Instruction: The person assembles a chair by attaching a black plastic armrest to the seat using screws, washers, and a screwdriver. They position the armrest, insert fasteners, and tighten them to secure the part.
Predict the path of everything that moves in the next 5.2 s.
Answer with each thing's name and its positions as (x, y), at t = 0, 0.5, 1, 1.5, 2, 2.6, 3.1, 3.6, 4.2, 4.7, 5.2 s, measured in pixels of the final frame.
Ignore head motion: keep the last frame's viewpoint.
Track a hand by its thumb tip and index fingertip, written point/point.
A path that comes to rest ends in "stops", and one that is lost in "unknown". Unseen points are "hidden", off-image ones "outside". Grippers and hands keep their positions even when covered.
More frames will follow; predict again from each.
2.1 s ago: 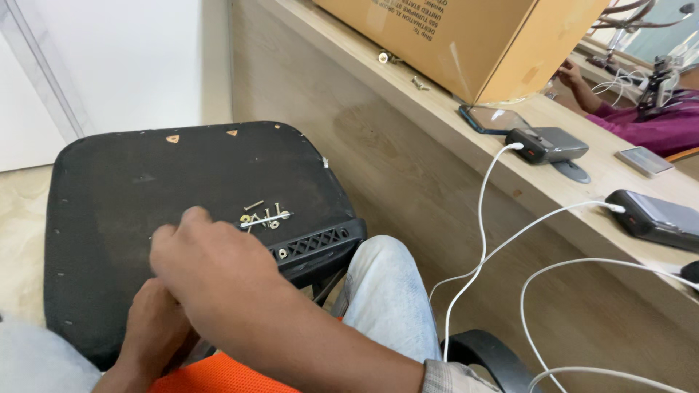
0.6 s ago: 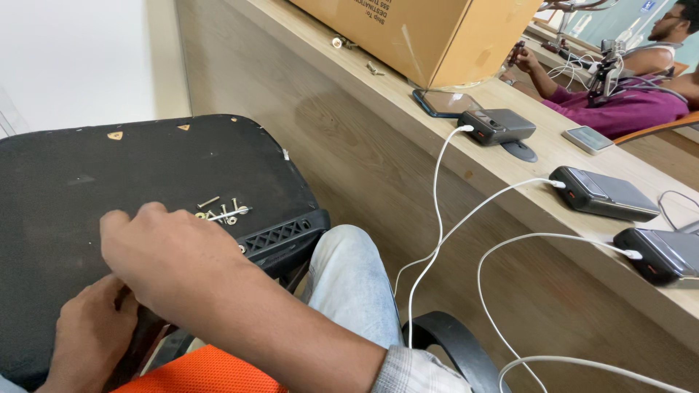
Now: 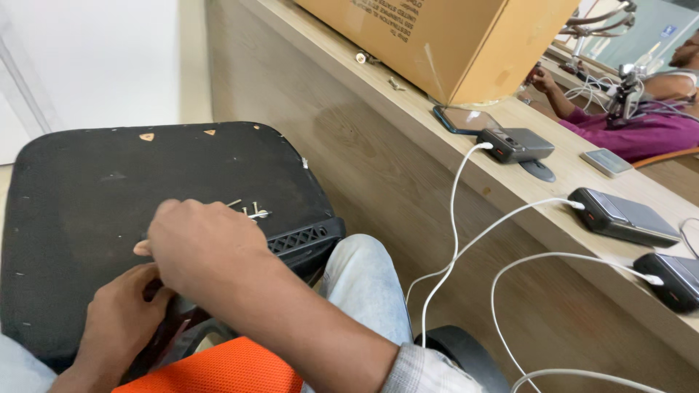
red and black screwdriver: hidden hidden hidden hidden hidden (85, 238) (116, 224) hidden hidden hidden hidden
left hand: (168, 284)/(165, 271) (167, 279)/(165, 266) (166, 280)/(164, 268) (170, 274)/(172, 264) (173, 287)/(172, 280) (180, 292)/(179, 283) (186, 292)/(178, 272) (191, 289)/(179, 264) (193, 287)/(173, 261) (170, 273)/(173, 261) (173, 276)/(177, 264)
right hand: (146, 256)/(183, 245) (175, 267)/(172, 235) (184, 260)/(175, 238) (185, 257)/(187, 217) (133, 293)/(136, 240) (103, 298)/(67, 245) (128, 273)/(85, 214) (70, 261)/(42, 225) (112, 250)/(126, 228) (139, 244)/(153, 227) (167, 248)/(179, 227)

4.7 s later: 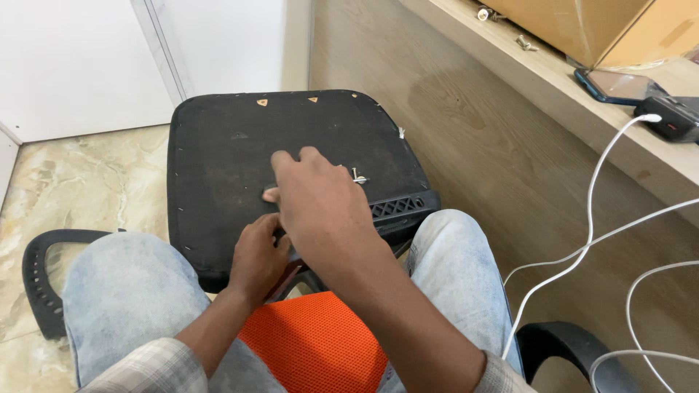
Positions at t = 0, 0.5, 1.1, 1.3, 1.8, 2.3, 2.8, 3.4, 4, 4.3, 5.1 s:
red and black screwdriver: hidden hidden hidden hidden hidden (301, 207) (302, 204) (294, 216) (291, 218) (287, 224) (289, 216)
left hand: (290, 231)/(291, 220) (288, 234)/(291, 223) (286, 229)/(293, 226) (296, 239)/(293, 243) (288, 232)/(289, 222) (291, 232)/(286, 223) (290, 232)/(286, 223) (286, 231)/(288, 228) (291, 233)/(289, 226) (290, 235)/(288, 225) (289, 243)/(279, 222)
right hand: (280, 201)/(290, 186) (299, 207)/(309, 189) (284, 192)/(293, 178) (283, 206)/(286, 185) (292, 192)/(309, 180) (297, 188)/(326, 181) (299, 183)/(326, 185) (306, 209)/(292, 187) (308, 217)/(300, 199) (299, 204)/(287, 185) (290, 205)/(310, 195)

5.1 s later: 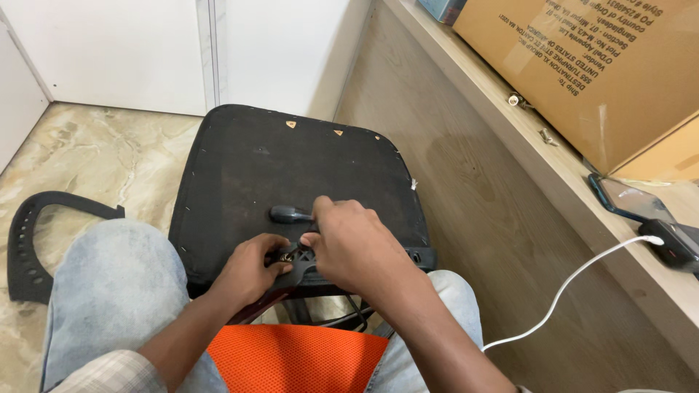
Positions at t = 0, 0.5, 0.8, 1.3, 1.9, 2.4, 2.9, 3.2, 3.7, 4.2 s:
red and black screwdriver: (303, 246) (296, 232) (302, 243) (374, 205) (391, 199) (362, 209) (386, 205) (351, 218) (301, 219) (288, 225)
left hand: (289, 265)/(284, 242) (289, 256)/(285, 241) (286, 261)/(284, 242) (293, 257)/(284, 254) (289, 250)/(290, 237) (293, 258)/(285, 241) (292, 300)/(283, 233) (291, 300)/(283, 235) (290, 303)/(282, 237) (294, 295)/(282, 234)
right hand: (306, 236)/(326, 230) (305, 240)/(291, 232) (297, 225)/(336, 233) (382, 185)/(399, 208) (403, 234)/(386, 236) (371, 232)/(373, 245) (388, 223)/(390, 229) (361, 233)/(367, 227) (293, 253)/(313, 245) (283, 255)/(309, 252)

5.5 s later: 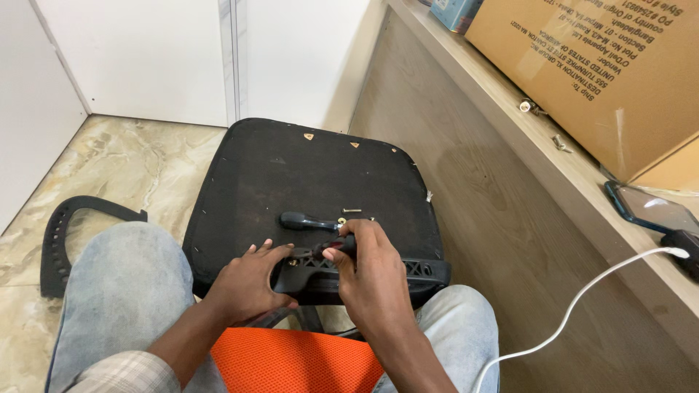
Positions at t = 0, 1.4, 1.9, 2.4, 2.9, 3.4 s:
red and black screwdriver: (331, 248) hidden (296, 218) (305, 209) (305, 215) (295, 222)
left hand: (297, 308)/(289, 246) (290, 260)/(296, 254) (286, 261)/(296, 257) (290, 263)/(292, 261) (289, 257)/(300, 253) (291, 257)/(299, 261)
right hand: (327, 250)/(342, 233) (291, 237)/(285, 194) (301, 250)/(277, 215) (296, 240)/(296, 218) (284, 236)/(285, 212) (304, 249)/(275, 213)

